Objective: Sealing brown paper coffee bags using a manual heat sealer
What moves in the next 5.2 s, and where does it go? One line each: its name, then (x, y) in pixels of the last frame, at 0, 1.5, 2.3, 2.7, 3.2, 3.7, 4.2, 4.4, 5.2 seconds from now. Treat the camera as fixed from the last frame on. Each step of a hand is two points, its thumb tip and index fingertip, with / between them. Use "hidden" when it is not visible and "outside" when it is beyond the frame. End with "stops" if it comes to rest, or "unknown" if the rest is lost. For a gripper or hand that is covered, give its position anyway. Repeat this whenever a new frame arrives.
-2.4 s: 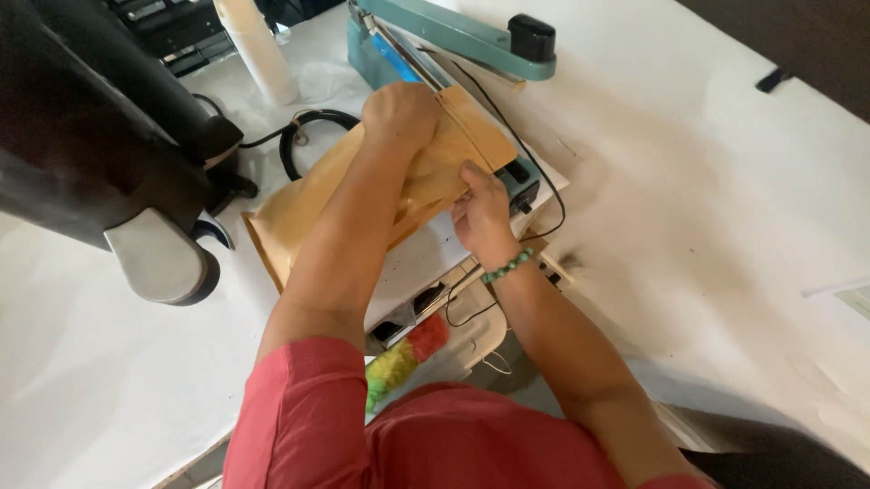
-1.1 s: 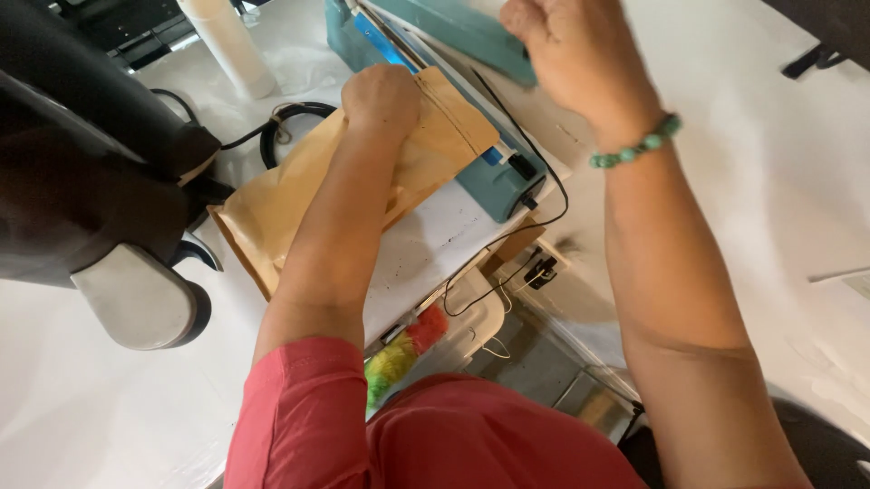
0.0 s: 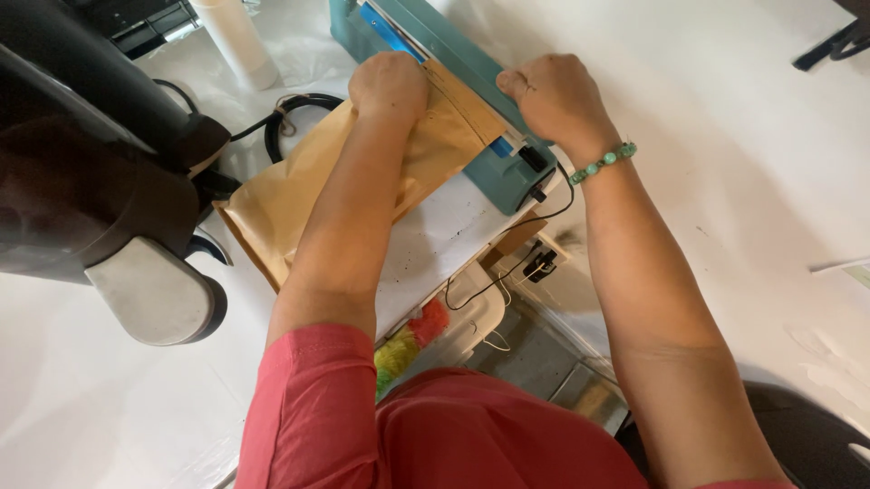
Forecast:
brown paper coffee bag: (364, 166) (361, 182) (364, 184) (364, 184) (365, 185) (365, 187) (387, 174) (373, 176) (262, 398)
teal heat sealer lever arm: (459, 62) (444, 62) (446, 60) (446, 60) (447, 58) (471, 10) stops
left hand: (400, 86)/(408, 87) (400, 100)/(408, 101) (408, 117)/(408, 102) (411, 103)/(404, 99) (405, 102)/(406, 97) (391, 114)/(398, 108) (351, 72)/(345, 81) (296, 69)/(270, 79) (78, 412)/(158, 206)
right hand: (502, 73)/(542, 105) (504, 96)/(530, 132) (505, 95)/(525, 135) (506, 96)/(527, 134) (506, 93)/(531, 132) (570, 74)/(608, 19) (499, 147)/(494, 128) (456, 80)/(458, 70) (186, 339)/(185, 146)

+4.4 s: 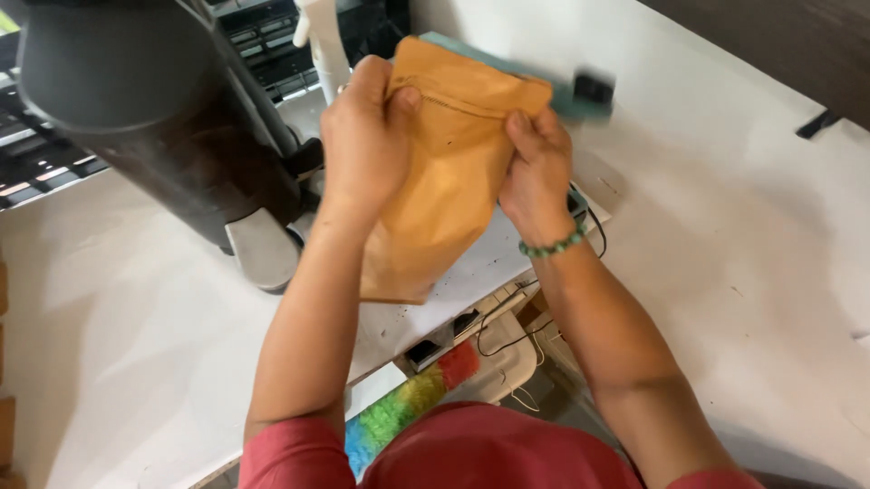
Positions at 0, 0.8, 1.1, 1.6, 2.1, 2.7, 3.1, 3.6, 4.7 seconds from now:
brown paper coffee bag: (442, 177) (353, 291) (396, 225) (430, 206) (448, 204) (456, 222) (448, 219) (453, 209) (447, 215)
teal heat sealer lever arm: (523, 75) (523, 75) (523, 75) (523, 75) (523, 75) (523, 75) (523, 75) (523, 75) (527, 95)
left hand: (405, 96)/(388, 100) (286, 224)/(331, 143) (364, 161)/(347, 120) (380, 134)/(394, 134) (436, 120)/(418, 138) (486, 145)/(483, 162) (463, 149)/(470, 157) (480, 138)/(484, 147) (469, 148)/(472, 150)
right hand: (510, 114)/(512, 110) (310, 247)/(343, 123) (421, 198)/(412, 190) (448, 167)/(451, 176) (516, 201)/(496, 182) (526, 210)/(521, 205) (515, 202)/(508, 197) (519, 197)/(514, 199) (566, 92)/(592, 123)

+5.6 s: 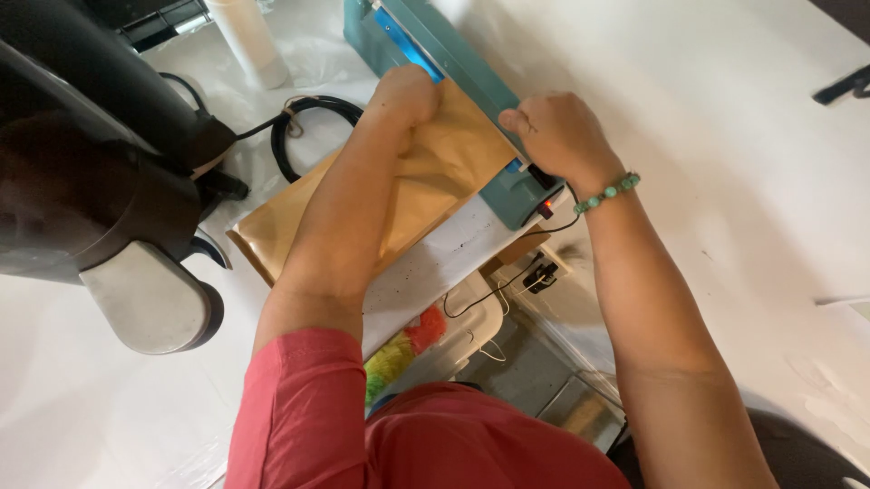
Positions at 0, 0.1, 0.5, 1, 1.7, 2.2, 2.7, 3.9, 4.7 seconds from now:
brown paper coffee bag: (391, 187) (390, 189) (394, 192) (389, 192) (389, 193) (389, 192) (390, 194) (452, 269) outside
teal heat sealer lever arm: (469, 71) (467, 73) (463, 73) (461, 70) (463, 72) (464, 72) (463, 72) (451, 31) (451, 31)
left hand: (414, 96)/(416, 102) (410, 102)/(414, 106) (417, 102)/(418, 111) (415, 123)/(422, 123) (421, 114)/(420, 108) (419, 119)/(423, 113) (416, 120)/(413, 116) (409, 209)/(396, 210) outside
right hand: (503, 112)/(543, 143) (501, 114)/(538, 144) (506, 116)/(540, 146) (505, 115)/(535, 147) (508, 114)/(537, 146) (509, 116)/(534, 143) (502, 107)/(532, 142) (564, 232)/(566, 200) (279, 353)/(331, 283)

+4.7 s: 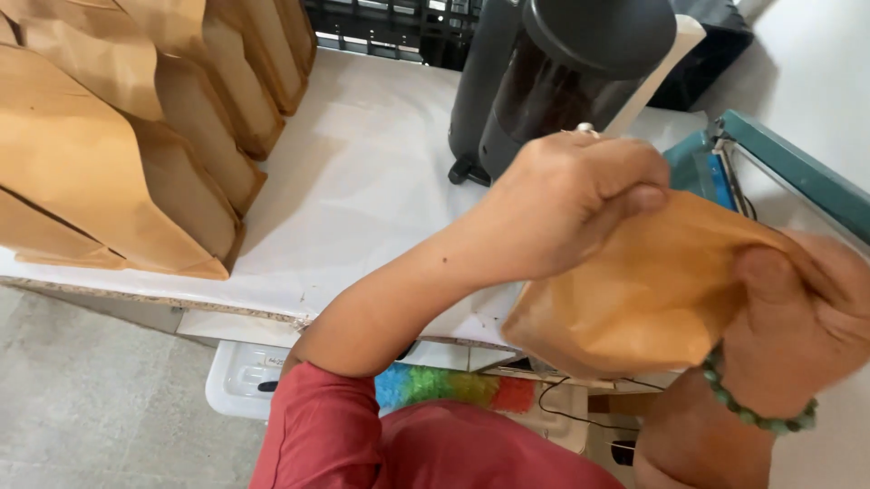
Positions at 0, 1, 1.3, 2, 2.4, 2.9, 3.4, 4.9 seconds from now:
brown paper coffee bag: (639, 285) (410, 205) (379, 227) (353, 193) (394, 194) (335, 256) (152, 333) outside
left hand: (657, 187)/(649, 197) (363, 82)/(348, 104) (422, 88)/(374, 52) (344, 127)/(349, 85) (352, 167)/(340, 196) (206, 254)/(281, 236) (154, 298)/(233, 297) outside
right hand: (739, 251)/(765, 246) (462, 114)/(461, 111) (427, 113)/(421, 114) (379, 85)/(401, 109) (426, 89)/(483, 122) (444, 179)/(496, 183) (17, 219)/(147, 252) outside

